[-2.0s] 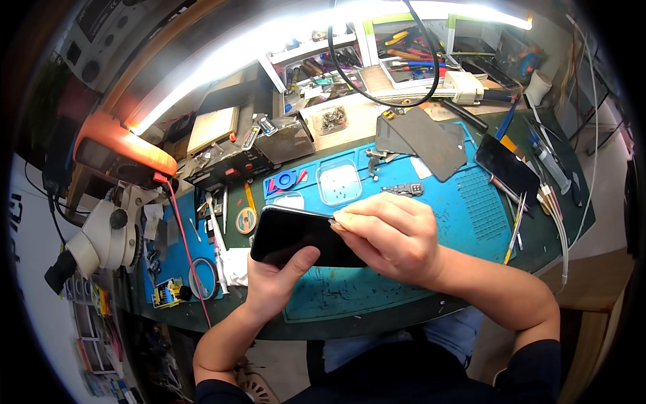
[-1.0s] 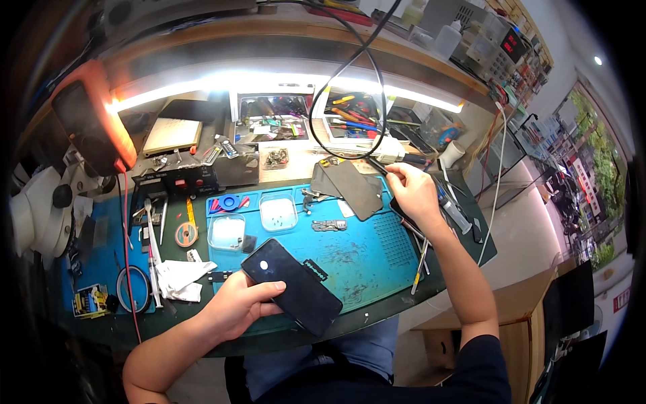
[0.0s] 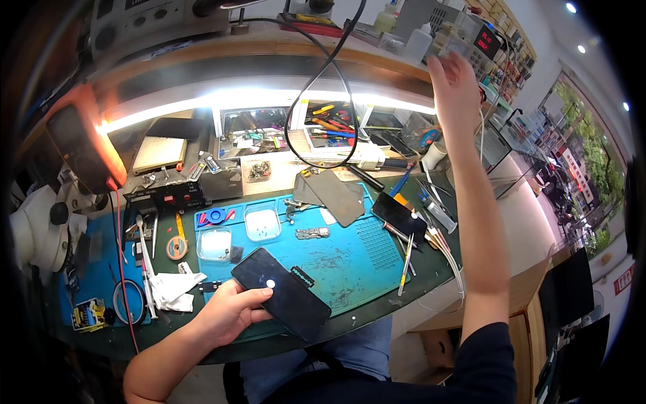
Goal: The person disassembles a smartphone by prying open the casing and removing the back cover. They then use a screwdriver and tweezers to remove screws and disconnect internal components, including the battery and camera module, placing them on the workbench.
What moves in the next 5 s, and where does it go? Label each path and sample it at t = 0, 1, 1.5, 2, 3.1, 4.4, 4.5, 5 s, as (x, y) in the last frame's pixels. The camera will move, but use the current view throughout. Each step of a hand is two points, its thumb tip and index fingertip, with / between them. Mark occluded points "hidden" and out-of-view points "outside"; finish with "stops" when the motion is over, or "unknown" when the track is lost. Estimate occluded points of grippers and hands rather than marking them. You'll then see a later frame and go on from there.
black smartphone: (282, 294) (281, 291) (281, 291) (281, 289) (270, 289) (260, 280) (261, 281) (252, 281)
double-edge razor blade: (303, 276) (298, 272) (299, 273) (299, 271) (294, 277) (284, 266) (285, 266) (281, 274)
translucent squeeze bottle: (418, 43) (319, 268) (319, 269) (359, 256) (353, 235) stops
left hand: (269, 291)/(278, 277) (275, 287)/(287, 279) (275, 287)/(286, 280) (271, 286)/(282, 278) (259, 284)/(263, 271) (259, 291)/(256, 269) (258, 291)/(255, 267) (249, 290)/(229, 247)
right hand: (429, 59)/(446, 51) (344, 272)/(320, 258) (343, 272)/(319, 259) (355, 275)/(358, 234) (389, 247)/(392, 233) (283, 271)/(291, 271) (285, 271)/(292, 274) (280, 284)/(287, 276)

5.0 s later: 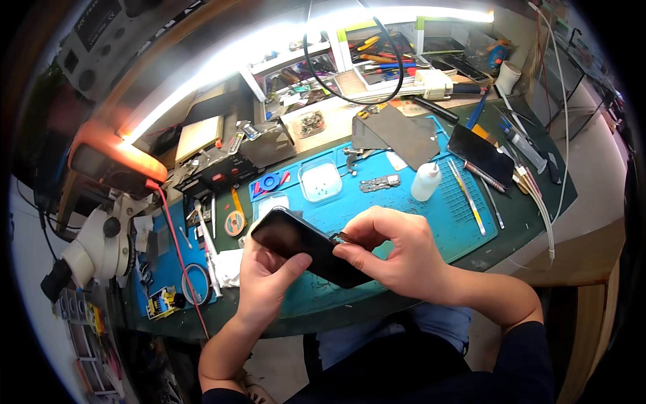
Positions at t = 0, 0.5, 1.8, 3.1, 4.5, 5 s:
black smartphone: (311, 248) (294, 261) (300, 277) (299, 277) (316, 286) (317, 286)
double-edge razor blade: (338, 239) (315, 271) hidden hidden (407, 234) (407, 234)
left hand: (306, 259)/(283, 214) (297, 275)/(243, 219) (266, 267)/(264, 243) (276, 272)/(252, 233) (294, 287)/(276, 256) (300, 287)/(281, 253)
right hand: (337, 252)/(346, 241) (316, 281)/(332, 273) (318, 294)/(333, 292) (318, 293)/(331, 287) (410, 167)/(396, 148) (412, 167)/(403, 148)

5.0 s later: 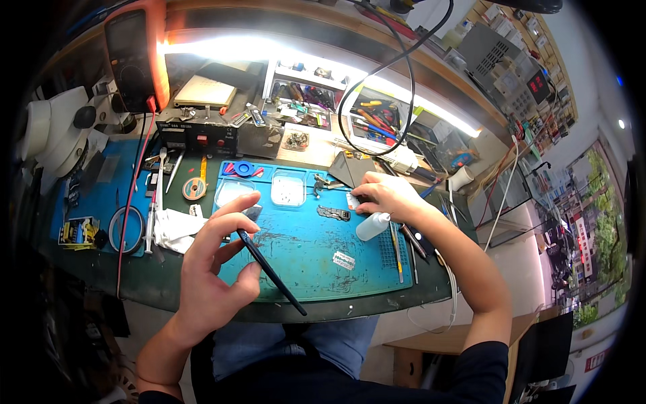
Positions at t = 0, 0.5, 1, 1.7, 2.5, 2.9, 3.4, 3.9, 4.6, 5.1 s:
black smartphone: (272, 272) (273, 272) (278, 273) (282, 255) (288, 240) (268, 244) (256, 248) (259, 247) (311, 229) (313, 234)
thin plastic pry sheet: (353, 201) (353, 202) (353, 203) (372, 215) (340, 273) (298, 281) (287, 281) (291, 278) (356, 227) (367, 224)
left hand: (250, 269)/(254, 230) (253, 270)/(256, 228) (259, 269)/(263, 226) (265, 246)/(264, 202) (272, 235)/(274, 187) (249, 240)/(243, 194) (233, 245)/(224, 200) (241, 252)/(233, 199) (303, 228)/(303, 193) (306, 231)/(310, 198)
right hand: (358, 213)/(356, 196) (358, 215)/(355, 195) (357, 212)/(355, 193) (364, 208)/(358, 203) (314, 264)/(324, 257) (285, 273)/(297, 270) (279, 284)/(285, 272) (277, 272)/(290, 266) (331, 230)/(336, 226) (337, 224)/(341, 219)

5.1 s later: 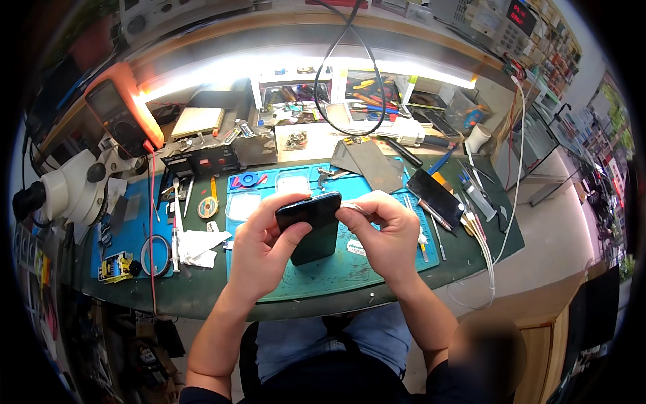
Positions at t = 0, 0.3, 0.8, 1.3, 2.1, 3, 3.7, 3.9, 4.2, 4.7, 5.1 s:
black smartphone: (313, 227) (314, 228) (314, 228) (314, 228) (322, 214) (313, 262) (305, 255) (303, 254) (304, 255) (312, 259) (311, 260)
translucent squeeze bottle: hidden hidden hidden hidden hidden (378, 225) (442, 192) (428, 198) (397, 214) stops
thin plastic pry sheet: (352, 208) (353, 204) (347, 203) (346, 198) (357, 191) (351, 269) (342, 262) (340, 259) (341, 262) (344, 269) (343, 267)
left hand: (306, 225)/(303, 193) (307, 230)/(304, 195) (309, 228)/(305, 193) (306, 231)/(302, 195) (344, 224)/(271, 179) (314, 290)/(306, 232) (307, 285)/(299, 225) (302, 283)/(295, 223) (304, 284)/(300, 223) (310, 287)/(308, 221) (310, 287)/(304, 219)
right hand: (337, 213)/(342, 207) (337, 211)/(343, 203) (340, 211)/(345, 200) (340, 209)/(347, 198) (358, 204)/(359, 193) (382, 227)/(382, 198) (463, 190)/(433, 183) (428, 205)/(426, 180) (390, 232)/(404, 195) (348, 264)/(349, 280) (343, 261)/(347, 278)

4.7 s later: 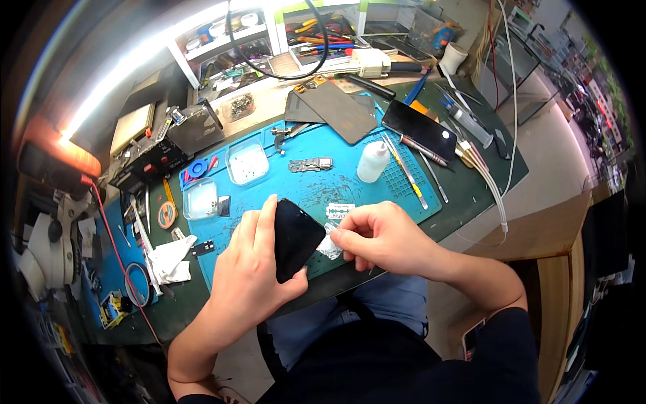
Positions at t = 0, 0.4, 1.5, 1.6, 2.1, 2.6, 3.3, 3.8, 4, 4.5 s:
black smartphone: (291, 239) (291, 240) (219, 237) (216, 230) (214, 221) (213, 216) (201, 245) (200, 242) stops
thin plastic pry sheet: (330, 241) (329, 239) (251, 237) (257, 236) (264, 241) (269, 244) (255, 265) (261, 256) (263, 250) (256, 241)
left hand: (298, 271)/(273, 197) (299, 268)/(268, 195) (244, 253)/(160, 196) (241, 242)/(177, 191) (252, 209)/(182, 185) (247, 200)/(179, 179) (151, 222)/(147, 219) (154, 223)/(149, 221) (155, 219)/(149, 220) (153, 216)/(151, 220)
right hand: (333, 236)/(340, 252) (327, 232)/(338, 250) (258, 250)/(271, 241) (262, 251)/(277, 243) (266, 251)/(280, 246) (271, 255)/(286, 248) (271, 273)/(283, 271) (269, 260)/(278, 261) (266, 257)/(272, 253) (260, 253)/(265, 249)

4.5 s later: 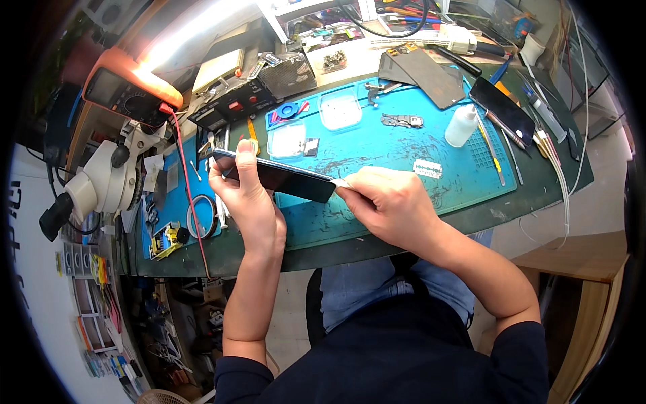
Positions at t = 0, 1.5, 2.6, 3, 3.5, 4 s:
black smartphone: (278, 177) (349, 186) (354, 186) stops
thin plastic pry sheet: (340, 183) (418, 191) (414, 188) (415, 193) (413, 190) (417, 187)
left hand: (236, 147)/(231, 154) (379, 204)/(385, 189) (383, 189)/(385, 186) (387, 191)/(388, 186) (388, 192)/(389, 183) (389, 186)/(388, 179)
right hand: (342, 195)/(347, 193) (416, 201)/(417, 188) (427, 197)/(427, 195) (418, 201)/(427, 195) (420, 197)/(426, 194) (417, 198)/(423, 182)

